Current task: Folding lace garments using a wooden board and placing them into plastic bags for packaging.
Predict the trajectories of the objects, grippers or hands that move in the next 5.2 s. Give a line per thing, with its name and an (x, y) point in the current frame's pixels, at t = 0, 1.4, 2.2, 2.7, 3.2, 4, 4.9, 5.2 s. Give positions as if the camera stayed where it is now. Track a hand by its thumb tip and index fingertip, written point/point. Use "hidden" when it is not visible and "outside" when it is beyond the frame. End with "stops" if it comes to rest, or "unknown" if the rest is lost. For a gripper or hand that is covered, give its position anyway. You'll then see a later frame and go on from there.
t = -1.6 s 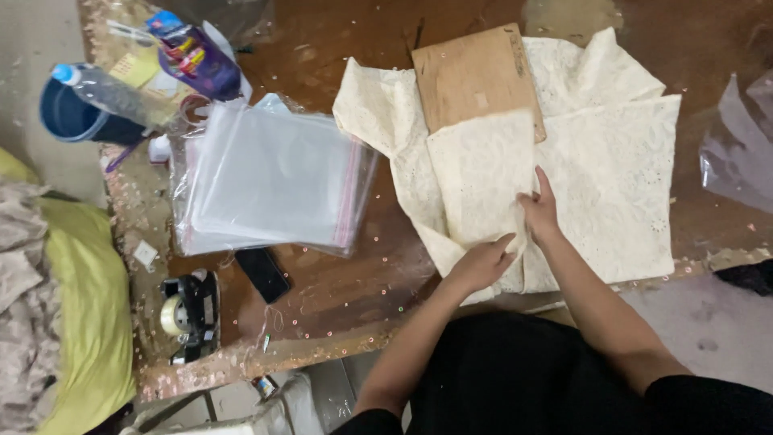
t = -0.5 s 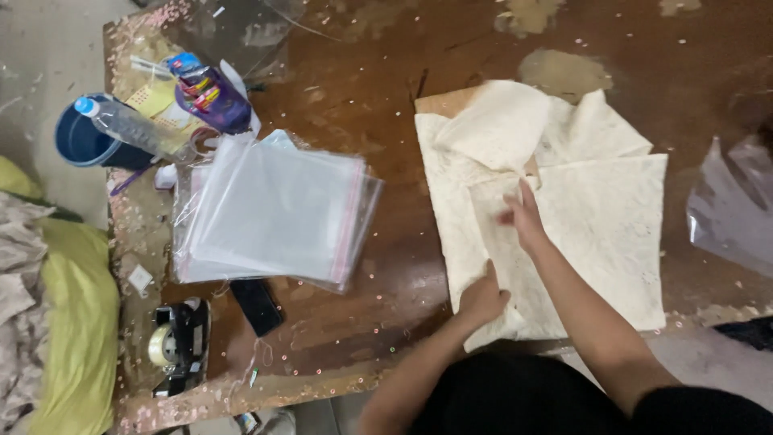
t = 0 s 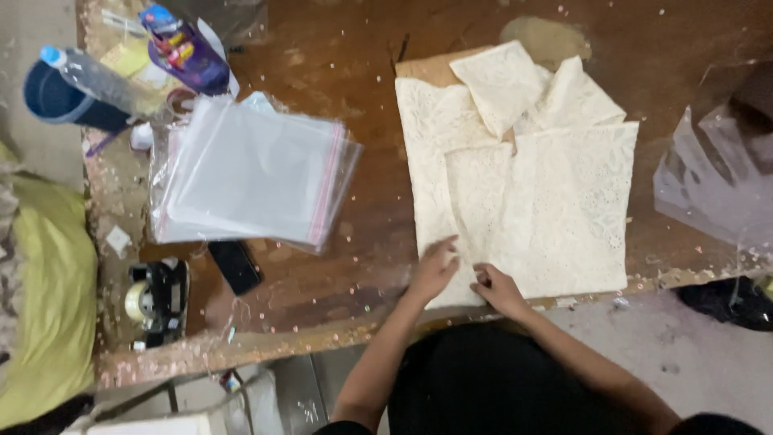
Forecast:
cream lace garment: (513, 181) (516, 164) (522, 168) (525, 185) (521, 186) (515, 176) (496, 173) (488, 178)
left hand: (459, 261)/(458, 238) (481, 264)/(477, 254) (480, 266)/(478, 251) (495, 287)/(487, 263) (495, 300)/(489, 275) (528, 244)/(531, 234) (469, 277)/(481, 259) (487, 273)/(496, 258)
right hand: (470, 287)/(473, 268) (476, 152)/(474, 142) (608, 143)/(659, 133) (627, 150)/(632, 146) (497, 272)/(493, 269) (605, 190)/(612, 179) (423, 209)/(425, 202) (498, 190)/(497, 182)

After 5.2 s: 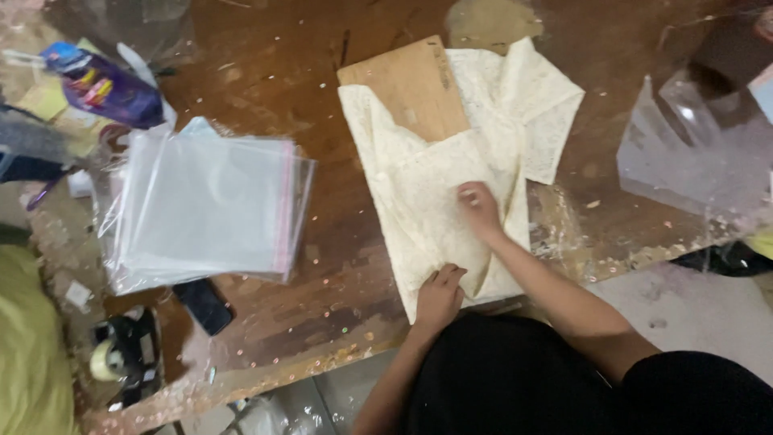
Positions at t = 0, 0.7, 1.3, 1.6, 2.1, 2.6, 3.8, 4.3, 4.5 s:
cream lace garment: (449, 187) (446, 181) (426, 198) (429, 201) (433, 199) (424, 193) (425, 182) stops
left hand: (458, 287)/(465, 272) (497, 278)/(484, 282) (468, 313)/(464, 294) (480, 319)/(470, 289) (451, 316)/(450, 296) (462, 193)/(472, 168) (490, 133)/(498, 107) (451, 188)/(451, 176) (432, 186)/(429, 169)
right hand: (461, 197)/(460, 188) (482, 121)/(486, 87) (445, 282)/(439, 265) (487, 309)/(480, 283) (462, 288)/(463, 274) (452, 281)/(452, 262) stops

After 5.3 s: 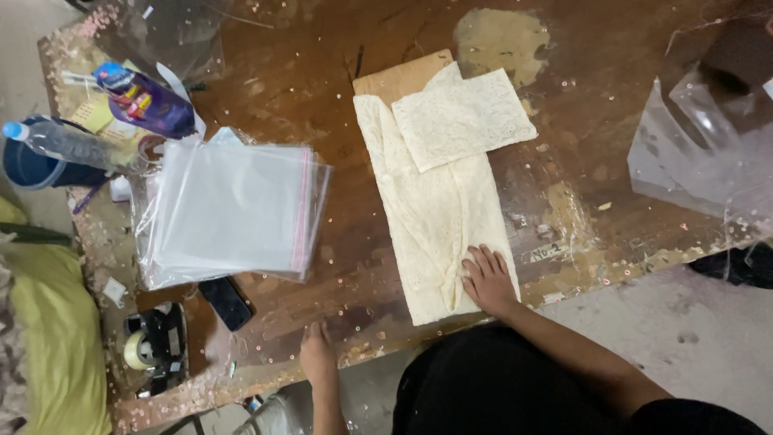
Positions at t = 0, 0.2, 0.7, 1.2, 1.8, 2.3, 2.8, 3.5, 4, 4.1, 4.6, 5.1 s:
cream lace garment: (443, 196) (443, 195) (443, 195) (439, 146) (408, 111) (427, 141) (435, 197) (441, 203) (441, 196) stops
wooden folding board: (401, 79) (401, 79) (401, 79) (401, 79) (383, 62) (457, 198) (472, 266) (485, 265) (467, 267) (462, 269) (475, 261) (459, 271)
left hand: (324, 325)/(322, 334) (342, 298)/(348, 279) (392, 278)/(412, 252) (401, 188)/(384, 207) (365, 119)/(349, 127) (364, 194)/(366, 188) (395, 250)/(383, 240) (414, 242)/(411, 239) (418, 243)/(411, 242) stops
right hand: (464, 279)/(464, 263) (476, 267)/(464, 260) (522, 230)/(508, 208) (485, 163)/(488, 169) (443, 94)/(462, 93) (489, 121)/(484, 114) (487, 211)/(476, 193) (508, 205)/(504, 207) (482, 263)/(489, 252) (478, 257)/(480, 256) (542, 240)/(538, 254) (477, 243)/(477, 255)

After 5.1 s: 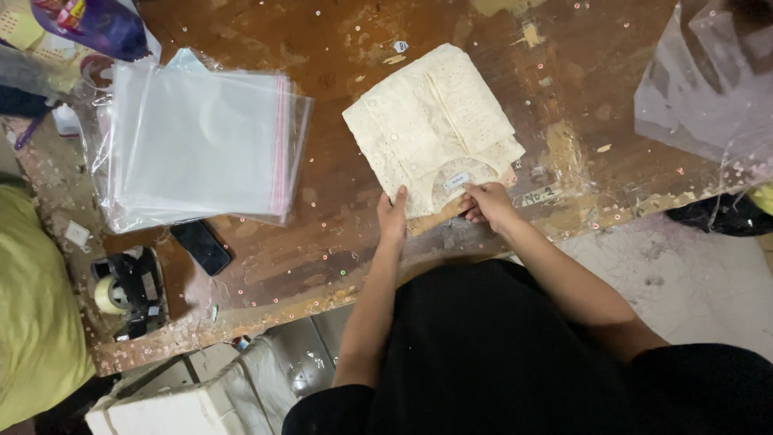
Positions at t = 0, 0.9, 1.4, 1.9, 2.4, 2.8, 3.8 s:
wooden folding board: (444, 214) (448, 210) (442, 215) (459, 205) stops
left hand: (407, 183)/(400, 183) (407, 185)/(400, 186) (405, 183)/(391, 187) (403, 188)/(395, 190) (396, 188)/(385, 192) (396, 191)/(392, 190) (394, 193)/(395, 194)
right hand: (465, 184)/(464, 198) (473, 174)/(482, 185) (461, 188)/(468, 191) (508, 172)/(512, 179) (522, 137)/(534, 120) (493, 142)/(509, 134) (490, 147)/(498, 151)

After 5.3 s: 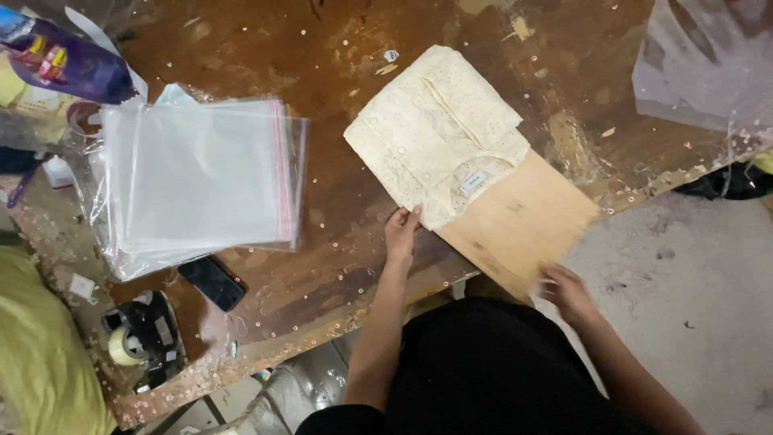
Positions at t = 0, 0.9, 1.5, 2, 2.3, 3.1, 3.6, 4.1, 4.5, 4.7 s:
cream lace garment: (436, 135) (434, 135) (432, 138) (433, 140) (452, 168) (447, 158) (430, 158) (429, 157) (431, 160) (463, 166)
wooden folding board: (519, 224) (579, 4) stops
clear plastic bag: hidden hidden hidden hidden hidden hidden (199, 171) (202, 170) (193, 181) (294, 158)
left hand: (418, 207)/(417, 208) (418, 204)/(398, 211) (420, 205)/(400, 213) (418, 205)/(400, 212) (435, 222)/(410, 216) (465, 209)/(467, 192) (290, 210)/(284, 207) (288, 209)/(288, 208) (241, 166)/(244, 165) (362, 180)/(353, 177)
right hand: (546, 267)/(541, 267) (530, 78)/(561, 58) (474, 117)/(474, 115) (467, 118)/(484, 106) (486, 156)/(499, 131) (439, 178)/(453, 166) (425, 172)/(442, 163) (423, 171)/(440, 165) (427, 176)/(442, 168) (460, 180)/(474, 172)

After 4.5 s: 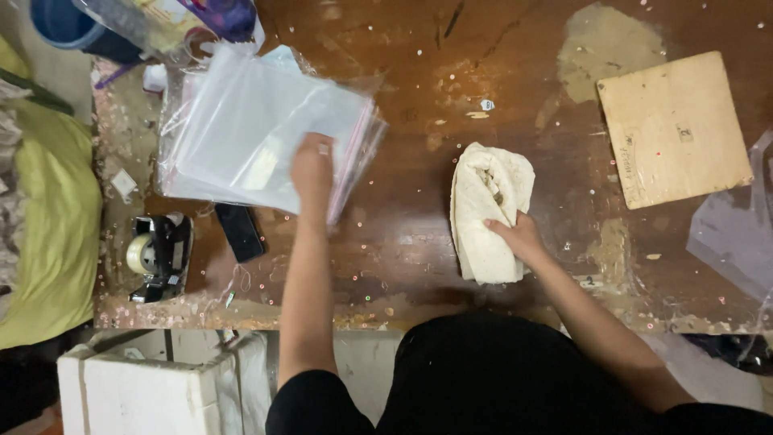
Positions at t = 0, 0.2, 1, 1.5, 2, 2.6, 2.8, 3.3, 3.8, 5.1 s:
cream lace garment: (490, 210) (519, 230) (636, 303) (553, 324) (564, 277) (545, 229) (568, 246) (562, 242) (537, 230) (565, 221)
clear plastic bag: (280, 139) (375, 158) (463, 231) (516, 221) (532, 220) (562, 229) (567, 227) (549, 236) (532, 225) (563, 208)
left hand: (326, 144)/(328, 143) (421, 200)/(415, 194) (526, 268)/(522, 242) (550, 263)/(569, 259) (561, 292)/(579, 278) (564, 329)/(562, 297) (508, 211)/(520, 211) (473, 248)/(455, 235) (497, 222)/(488, 194) (575, 265)/(573, 243)
right hand: (482, 222)/(496, 220) (509, 239)/(522, 236) (609, 313)/(619, 314) (549, 337)/(542, 306) (541, 295)/(551, 278) (523, 267)/(539, 243) (531, 242)/(558, 229) (530, 263)/(555, 224) (539, 213)/(566, 188) (538, 278)/(515, 284)

